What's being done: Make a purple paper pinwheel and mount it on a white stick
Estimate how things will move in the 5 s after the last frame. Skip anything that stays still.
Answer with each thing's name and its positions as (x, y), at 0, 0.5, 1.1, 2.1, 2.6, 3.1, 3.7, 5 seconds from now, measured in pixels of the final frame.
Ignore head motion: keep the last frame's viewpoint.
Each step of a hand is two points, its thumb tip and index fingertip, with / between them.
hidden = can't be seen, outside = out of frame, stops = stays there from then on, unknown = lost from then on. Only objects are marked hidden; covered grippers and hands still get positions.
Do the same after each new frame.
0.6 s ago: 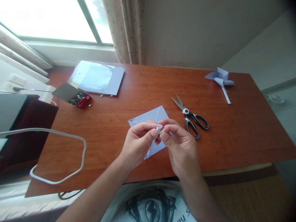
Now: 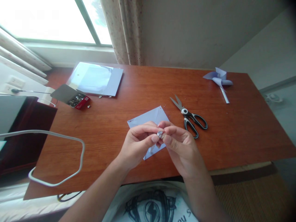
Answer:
metal thumbtack: (162, 137) (159, 138) (157, 139) (157, 137) (155, 134) hidden hidden hidden
left hand: (161, 138)/(162, 133) (157, 133)/(158, 133) (155, 134)/(155, 135) (155, 136)/(155, 135) (154, 132)/(154, 132) (155, 130)/(155, 130) (155, 128)/(155, 128) (155, 126)/(154, 125)
right hand: (162, 138)/(163, 136) (159, 139)/(161, 138) (156, 140)/(158, 140) (157, 140)/(159, 139) (157, 137)/(157, 136) (159, 137)/(155, 132) (159, 135)/(156, 129) (160, 131)/(155, 129)

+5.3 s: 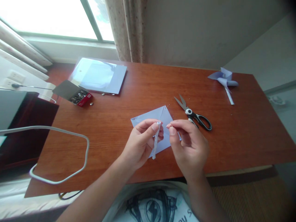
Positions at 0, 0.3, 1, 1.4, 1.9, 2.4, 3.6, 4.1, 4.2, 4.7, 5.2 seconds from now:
white rolled paper stick: (156, 141) (156, 141) (156, 141) (156, 141) (156, 140) (156, 140) (158, 142) (158, 142) (159, 142) (158, 142) (164, 141)
metal thumbtack: hidden hidden hidden (163, 131) (162, 131) (162, 130) (163, 134) (162, 134) (162, 133) (168, 132) (179, 148)
left hand: (161, 125)/(161, 126) (160, 125)/(160, 125) (160, 125)/(161, 126) (161, 125)/(161, 127) (160, 128)/(159, 127) (160, 126)/(160, 126) (161, 133)/(159, 132) (162, 132)/(159, 132) (163, 132)/(160, 131) (162, 129)/(164, 131) (169, 139)/(169, 138)
right hand: (171, 130)/(169, 128) (166, 132)/(164, 129) (169, 133)/(170, 129) (163, 132)/(165, 132) (163, 131)/(163, 134) (163, 131)/(164, 130) (164, 134)/(162, 135) (163, 135)/(163, 136) (164, 134)/(163, 137) (170, 133)/(171, 135) (181, 150)/(181, 153)

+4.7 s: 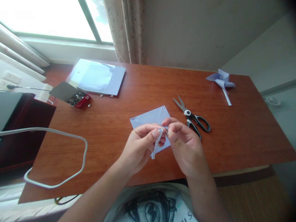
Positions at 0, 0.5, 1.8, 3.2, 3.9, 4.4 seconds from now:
white rolled paper stick: (157, 144) (163, 143) (166, 139) (157, 140) stops
metal thumbtack: (167, 134) (178, 150) (183, 141) (166, 130) stops
left hand: (161, 131)/(163, 133) (168, 141)/(168, 139) (167, 138)/(170, 138) (165, 128)/(165, 126) (165, 132)/(162, 130) (164, 132)/(163, 128)
right hand: (169, 135)/(170, 137) (180, 152)/(180, 155) (182, 145)/(185, 148) (167, 132)/(167, 133) (166, 131)/(167, 135) (166, 128)/(166, 131)

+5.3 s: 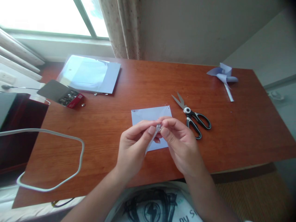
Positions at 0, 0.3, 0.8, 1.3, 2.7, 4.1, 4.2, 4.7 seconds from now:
white rolled paper stick: (152, 140) (151, 143) (152, 145) (153, 146) (159, 135) (159, 131) (155, 127) (150, 143)
metal thumbtack: (160, 129) (157, 130) (160, 134) (162, 135) (165, 137) (166, 132) (168, 134) (160, 130)
left hand: (157, 128)/(161, 125) (157, 128)/(158, 125) (161, 133)/(161, 131) (162, 135)/(162, 133) (161, 139)/(156, 136) (158, 133)/(159, 132) (156, 128)/(155, 126) (155, 125)/(153, 124)
right hand: (162, 129)/(162, 128) (159, 131)/(159, 131) (162, 134)/(160, 134) (163, 135)/(161, 136) (162, 136)/(163, 139) (162, 133)/(162, 136) (163, 133)/(164, 137) (162, 127)/(160, 130)

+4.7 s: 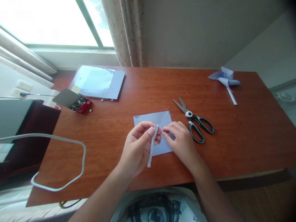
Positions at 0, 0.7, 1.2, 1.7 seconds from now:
white rolled paper stick: (153, 146) (153, 148) (156, 141) (156, 151)
black-handled scissors: (189, 115) (189, 115) (192, 118) (201, 130)
left hand: (157, 129)/(155, 128) (157, 132)/(156, 134) (161, 136)/(160, 135) (172, 158)/(169, 151)
right hand: (164, 131)/(163, 133) (196, 130)/(200, 121) (198, 134)/(197, 122) (209, 160)/(206, 127)

